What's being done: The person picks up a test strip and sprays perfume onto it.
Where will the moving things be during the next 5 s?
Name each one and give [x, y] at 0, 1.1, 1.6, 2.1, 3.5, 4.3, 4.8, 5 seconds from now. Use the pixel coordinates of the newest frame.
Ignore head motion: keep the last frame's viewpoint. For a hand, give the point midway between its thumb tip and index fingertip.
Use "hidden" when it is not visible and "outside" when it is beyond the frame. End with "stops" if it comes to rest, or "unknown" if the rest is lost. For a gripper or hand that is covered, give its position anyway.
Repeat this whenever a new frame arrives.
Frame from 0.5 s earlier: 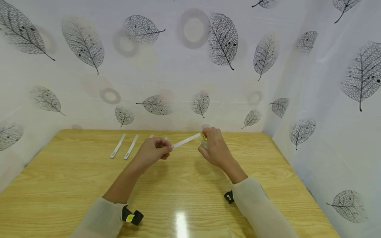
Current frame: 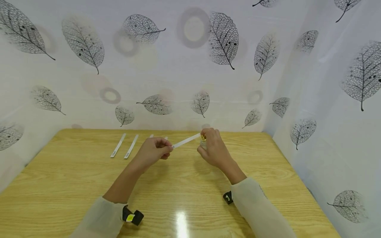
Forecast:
white paper test strip: [186, 140] [186, 141] [186, 141] [186, 141] [185, 142] [183, 142] [178, 142] [175, 143]

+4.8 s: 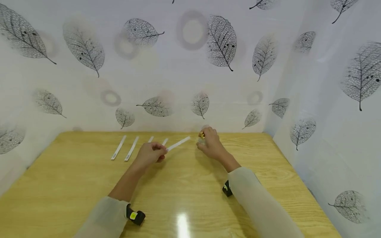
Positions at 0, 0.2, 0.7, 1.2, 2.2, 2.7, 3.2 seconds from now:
white paper test strip: [178, 143] [175, 145] [176, 147] [178, 148] [178, 150] stops
left hand: [166, 150] [165, 152] [167, 154] [170, 156] [171, 161] [171, 162] [171, 156]

